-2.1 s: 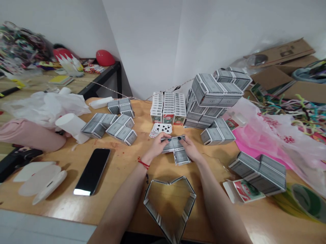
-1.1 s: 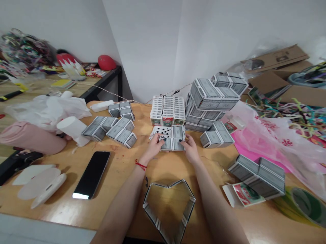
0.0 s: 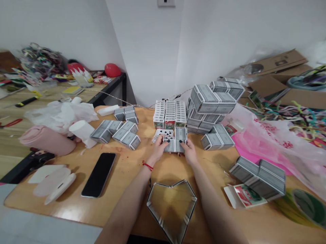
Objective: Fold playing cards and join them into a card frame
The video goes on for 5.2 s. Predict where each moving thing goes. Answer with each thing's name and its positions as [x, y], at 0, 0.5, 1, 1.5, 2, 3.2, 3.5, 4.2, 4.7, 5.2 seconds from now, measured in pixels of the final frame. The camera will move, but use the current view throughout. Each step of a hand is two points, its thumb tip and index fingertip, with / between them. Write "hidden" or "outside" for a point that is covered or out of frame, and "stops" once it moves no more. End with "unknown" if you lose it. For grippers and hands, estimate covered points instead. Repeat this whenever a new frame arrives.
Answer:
L-shaped playing card panel: [177, 142] [192, 142] [192, 144] [193, 145] [193, 146] [193, 146] [195, 147] [199, 150] stops
playing card loop frame: [172, 208] [172, 208] [175, 202] [169, 157] [176, 168] [181, 163] [182, 163] [174, 152] [175, 154] [176, 153]
left hand: [168, 142]/[167, 138] [173, 160]/[175, 161] [173, 181]/[173, 181] [159, 149]/[159, 150] [168, 195]/[165, 165] [180, 186]/[175, 166] [179, 185]/[174, 168] [173, 168]/[164, 150] [166, 152]/[167, 140] [171, 152]/[176, 139]
right hand: [181, 142]/[182, 142] [193, 149]/[194, 149] unknown

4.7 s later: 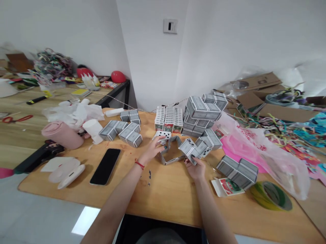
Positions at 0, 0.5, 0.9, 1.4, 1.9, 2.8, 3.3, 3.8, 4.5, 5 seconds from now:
L-shaped playing card panel: [194, 149] [192, 149] [193, 149] [195, 150] [195, 150] [204, 150] [195, 139] [181, 144] [180, 145] [181, 143]
playing card loop frame: [172, 151] [173, 152] [173, 153] [171, 153] [171, 155] [177, 153] [180, 146] [174, 153] [174, 154] [179, 152]
left hand: [164, 149]/[166, 139] [169, 150]/[173, 140] [169, 151]/[171, 142] [167, 153]/[170, 145] [168, 154]/[169, 143] [174, 168]/[170, 151] [177, 158]/[174, 144] [178, 160]/[173, 147] [178, 160]/[174, 146] [173, 153]/[170, 140]
right hand: [193, 158]/[193, 156] [192, 158]/[192, 156] [193, 158]/[193, 157] [194, 158]/[194, 157] [193, 157]/[191, 155] [224, 157]/[206, 145] [194, 152]/[194, 138] [180, 157]/[180, 140] [181, 156]/[179, 141] [188, 149]/[190, 134]

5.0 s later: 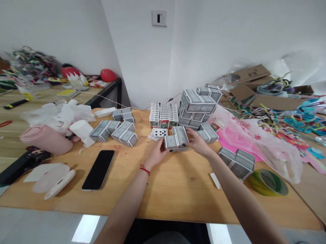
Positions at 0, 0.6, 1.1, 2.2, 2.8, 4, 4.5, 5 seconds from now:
left hand: [170, 150]/[166, 137] [167, 146]/[167, 147] [166, 146]/[166, 148] [167, 147]/[166, 146] [167, 147]/[166, 146] [167, 146]/[165, 149] [167, 145]/[165, 149] [171, 151]/[168, 141]
right hand: [185, 144]/[186, 129] [184, 146]/[185, 142] [185, 147]/[185, 143] [186, 146]/[184, 143] [189, 145]/[189, 146] [186, 146]/[185, 142] stops

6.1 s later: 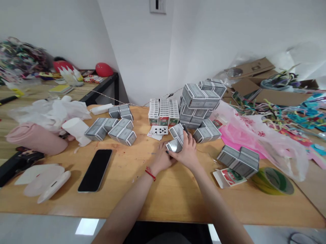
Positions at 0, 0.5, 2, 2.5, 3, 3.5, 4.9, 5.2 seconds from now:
L-shaped playing card panel: [176, 139] [167, 133] [178, 137] [173, 139] [179, 138] [182, 137] [174, 135] [174, 135]
playing card loop frame: [172, 150] [165, 143] [169, 136] stops
left hand: [178, 157]/[178, 145] [171, 149]/[167, 140] [157, 147]/[162, 141] [162, 142]/[163, 144] [159, 141]/[162, 140] [156, 139]/[159, 138] [160, 141]/[163, 143] [162, 143]/[163, 143]
right hand: [169, 152]/[184, 131] [161, 146]/[172, 126] [172, 149]/[186, 134] [166, 157]/[180, 136] [171, 152]/[186, 136] [173, 149]/[187, 137] [167, 153]/[183, 136] [168, 154]/[183, 135]

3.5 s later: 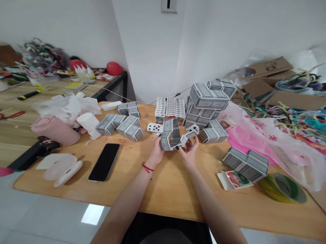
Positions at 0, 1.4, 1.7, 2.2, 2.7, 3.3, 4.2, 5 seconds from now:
L-shaped playing card panel: [188, 136] [179, 133] [179, 134] [183, 132] stops
left hand: [161, 137]/[165, 135] [165, 139]/[168, 141] [167, 140]/[168, 141] [170, 143]/[171, 140] [169, 142]/[169, 137] [168, 142]/[170, 140] [168, 142]/[169, 136] [171, 144]/[171, 136]
right hand: [178, 147]/[193, 136] [172, 151]/[188, 135] [172, 152]/[188, 134] [181, 144]/[182, 137] unknown

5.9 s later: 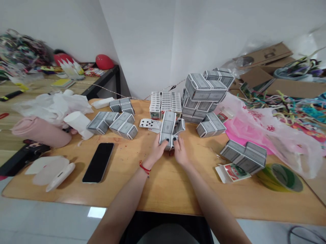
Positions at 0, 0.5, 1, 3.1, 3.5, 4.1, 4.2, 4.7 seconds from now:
left hand: [167, 141]/[168, 133] [167, 141]/[165, 132] [167, 140]/[164, 129] [167, 141]/[167, 132] [167, 139]/[167, 131] [164, 135]/[164, 129] [164, 135]/[164, 129] [167, 138]/[166, 129]

